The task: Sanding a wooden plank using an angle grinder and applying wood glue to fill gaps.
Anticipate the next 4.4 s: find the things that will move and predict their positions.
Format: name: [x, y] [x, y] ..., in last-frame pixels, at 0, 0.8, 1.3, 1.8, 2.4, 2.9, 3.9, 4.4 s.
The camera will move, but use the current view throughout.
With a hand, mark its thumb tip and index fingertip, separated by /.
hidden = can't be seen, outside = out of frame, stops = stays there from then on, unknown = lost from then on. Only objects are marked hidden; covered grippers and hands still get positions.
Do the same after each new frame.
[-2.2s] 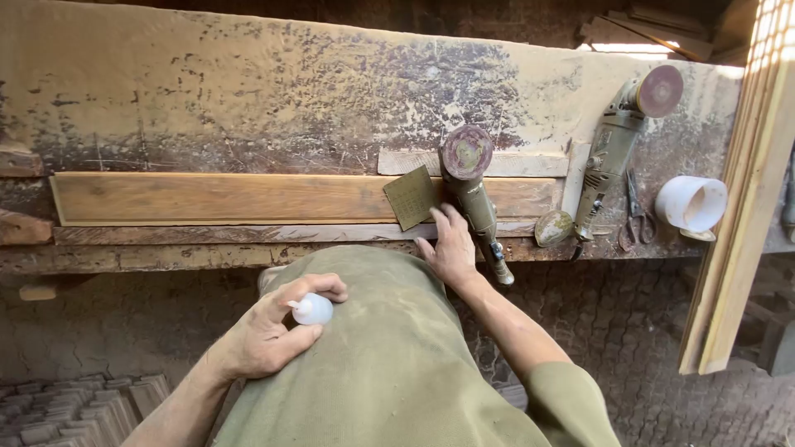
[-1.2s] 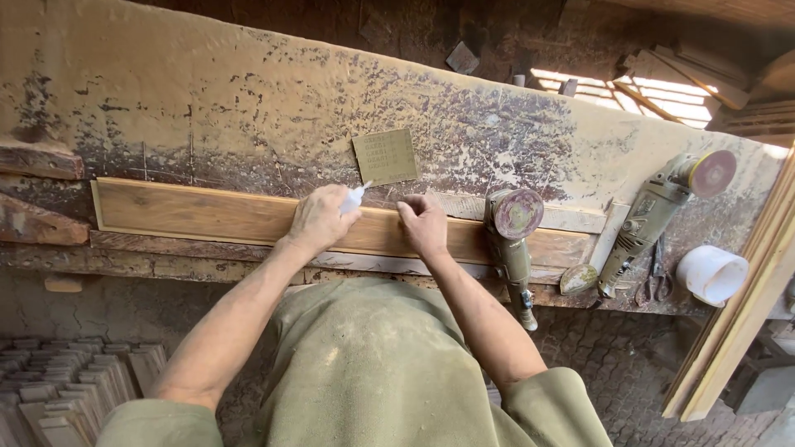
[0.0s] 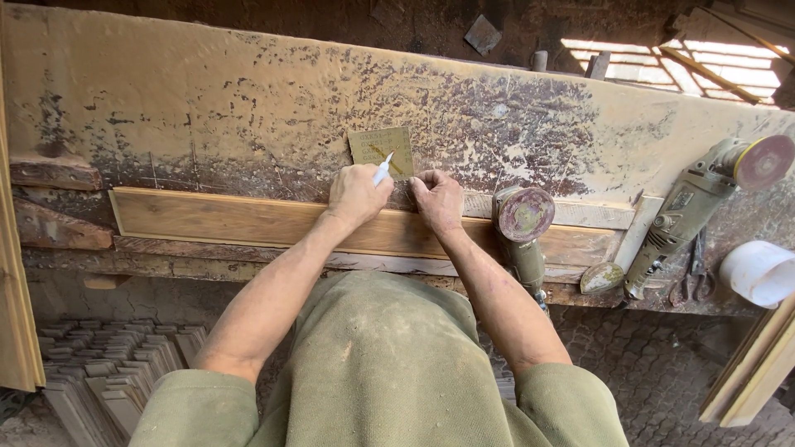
small white glue bottle: [381, 173] [356, 175] [374, 195] [364, 163] [348, 189] [353, 162] [376, 167] [372, 210]
left hand: [388, 183]/[379, 190] [366, 184]/[360, 196] [379, 203]/[369, 211] [371, 175]/[362, 185] [355, 203]/[350, 206] [358, 174]/[353, 182] [376, 183]/[371, 186] [381, 223]/[375, 196]
right hand: [413, 184]/[416, 182] [409, 186]/[412, 185] [410, 186]/[413, 185] [410, 187]/[412, 187] [409, 186]/[413, 187] [406, 185]/[414, 188] [407, 183]/[415, 186] [383, 225]/[389, 196]

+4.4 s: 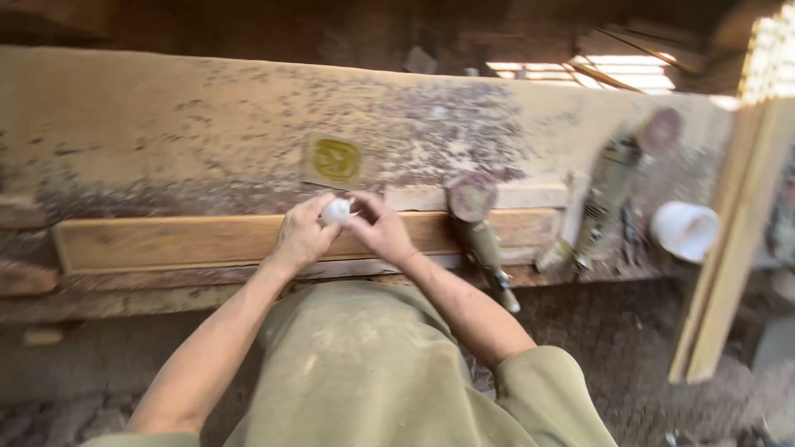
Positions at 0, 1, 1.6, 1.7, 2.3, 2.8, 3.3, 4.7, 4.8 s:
small white glue bottle: [334, 211] [449, 219] [461, 204] [465, 213] [437, 213] [437, 201] [447, 208] [447, 217] [439, 230]
left hand: [344, 222]/[335, 197] [449, 229]/[431, 226] [463, 219]/[444, 217] [467, 228]/[449, 225] [439, 227]/[418, 223] [444, 216]/[420, 214] [454, 222]/[431, 218] [449, 230]/[432, 225] [441, 244]/[424, 235]
right hand: [346, 221]/[348, 194] [453, 234]/[493, 209] [454, 232]/[492, 208] [453, 232]/[491, 207] [452, 232]/[491, 206] [453, 232]/[492, 206] [451, 233]/[490, 205] [453, 231]/[484, 204] [453, 232]/[483, 203]

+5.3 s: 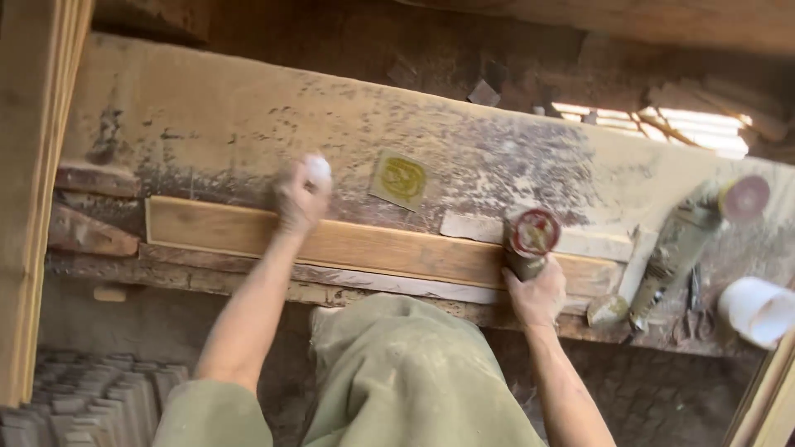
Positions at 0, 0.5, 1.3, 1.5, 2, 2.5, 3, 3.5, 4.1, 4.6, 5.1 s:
small white glue bottle: [317, 171] [219, 143] stops
angle grinder with yellow-rimmed pad: [528, 255] [461, 253] [375, 210] [387, 210] [391, 207] [391, 207] [391, 208] [393, 206] [391, 208] [390, 212] [392, 205]
left hand: [323, 173]/[315, 167] [219, 170]/[196, 149] [390, 235]/[364, 203] [401, 233]/[374, 205] [404, 228]/[379, 203] [405, 229]/[379, 204] [405, 231]/[378, 205] [410, 233]/[384, 198] [408, 228]/[382, 197] [406, 230]/[384, 208] [408, 220]/[388, 203]
right hand: [500, 272]/[543, 254] [428, 284]/[460, 270] [407, 233]/[421, 216] [406, 232]/[418, 208] [403, 233]/[414, 203] [403, 232]/[412, 203] [404, 231]/[413, 203] [405, 231]/[416, 204] [417, 222]/[422, 205] [397, 160]/[401, 178] [397, 155]/[403, 178]

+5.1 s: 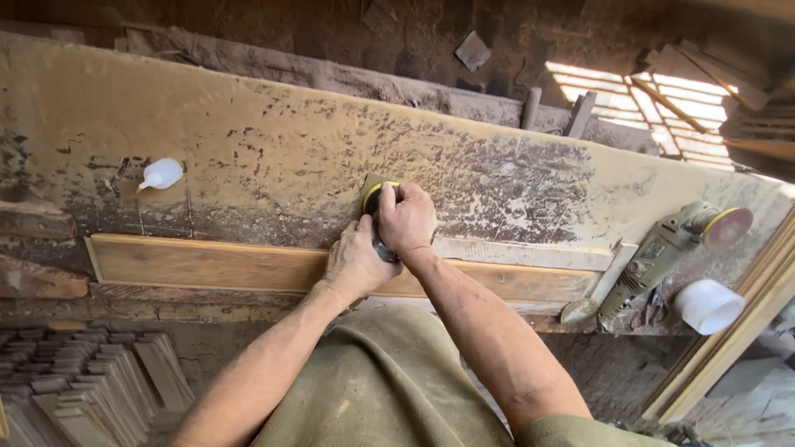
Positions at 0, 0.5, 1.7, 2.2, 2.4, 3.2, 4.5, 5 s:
square sandpaper piece: [370, 183] [370, 183] outside outside outside outside [678, 428] [696, 444]
angle grinder with yellow-rimmed pad: [380, 242] [380, 250] outside outside outside outside outside outside
metal scissors: [652, 309] [652, 309] [652, 309] [652, 309] [652, 309] [652, 309] [651, 311] [661, 432]
left hand: [398, 261]/[374, 236] [404, 267]/[376, 240] outside outside outside outside [641, 328]/[631, 319] outside/[642, 443]
right hand: [384, 186]/[390, 206] [377, 185]/[386, 203] outside outside outside outside outside/[698, 445] outside

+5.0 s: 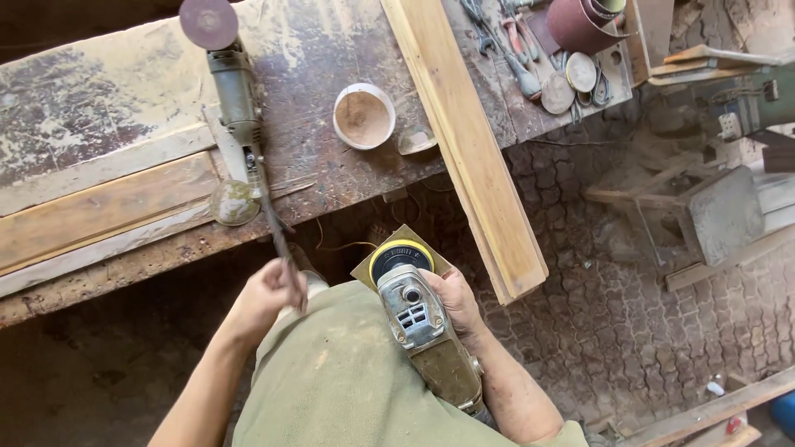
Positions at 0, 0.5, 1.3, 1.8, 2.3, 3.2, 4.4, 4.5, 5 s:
square sandpaper piece: [402, 253] [331, 253] [349, 260] [351, 264] [343, 268] [336, 265] stops
angle grinder with yellow-rimmed pad: [421, 328] [372, 331] [376, 343] [377, 345] [372, 350] [368, 351] [362, 355] [364, 354] [369, 351]
metal scissors: [281, 246] [234, 318] [296, 291] [304, 287] [297, 283] [293, 283] [294, 280] stops
left hand: [305, 303]/[304, 282] [270, 349]/[262, 338] [298, 340]/[295, 312] [299, 333]/[298, 309] [280, 323]/[281, 302] [275, 316]/[273, 306] [273, 314]/[284, 293] [279, 313]/[284, 298] [286, 306]/[292, 288]
right hand: [414, 281]/[412, 263] [356, 276]/[354, 280] [359, 281]/[357, 278] [361, 284]/[357, 279] [351, 290]/[348, 283] [349, 291]/[349, 274] [340, 297]/[336, 272] [343, 294]/[341, 268] [351, 294]/[349, 267]

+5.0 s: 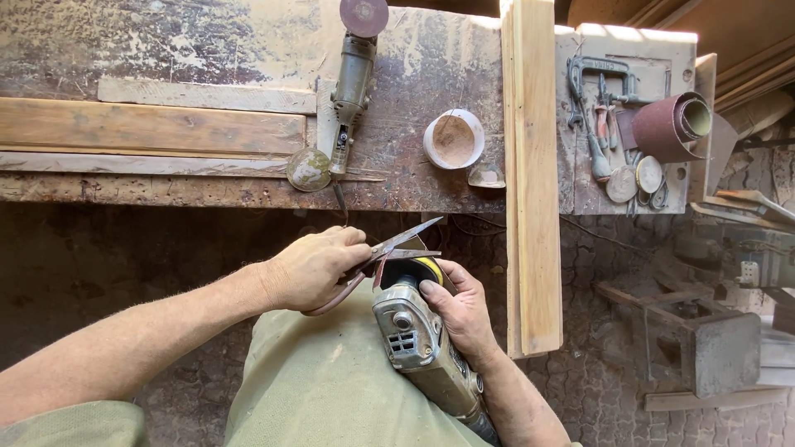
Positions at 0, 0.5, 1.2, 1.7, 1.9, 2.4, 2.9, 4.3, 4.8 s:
square sandpaper piece: [411, 255] [413, 254] [412, 250] [423, 254] [437, 251] [433, 241] [418, 234] [441, 176] [432, 175]
angle grinder with yellow-rimmed pad: [417, 345] [422, 348] [422, 343] [427, 337] [430, 330] [428, 327] [403, 322] [459, 249] [451, 248]
metal scissors: [376, 253] [375, 256] [370, 255] [382, 248] [382, 252] [380, 249] [377, 237] [393, 194] [384, 193]
left hand: [349, 276]/[360, 261] [348, 274]/[350, 264] [335, 270]/[344, 262] [346, 265]/[359, 256] [347, 275]/[353, 270] [355, 273]/[367, 259] [361, 260]/[356, 259] [371, 219]/[374, 208] [361, 215]/[363, 204]
right hand: [420, 287]/[421, 262] [423, 289]/[424, 263] [420, 287]/[423, 265] [426, 279]/[425, 267] [434, 274]/[434, 262] [434, 272]/[435, 257] [416, 263]/[419, 250] [448, 197]/[442, 192] [440, 198]/[431, 191]

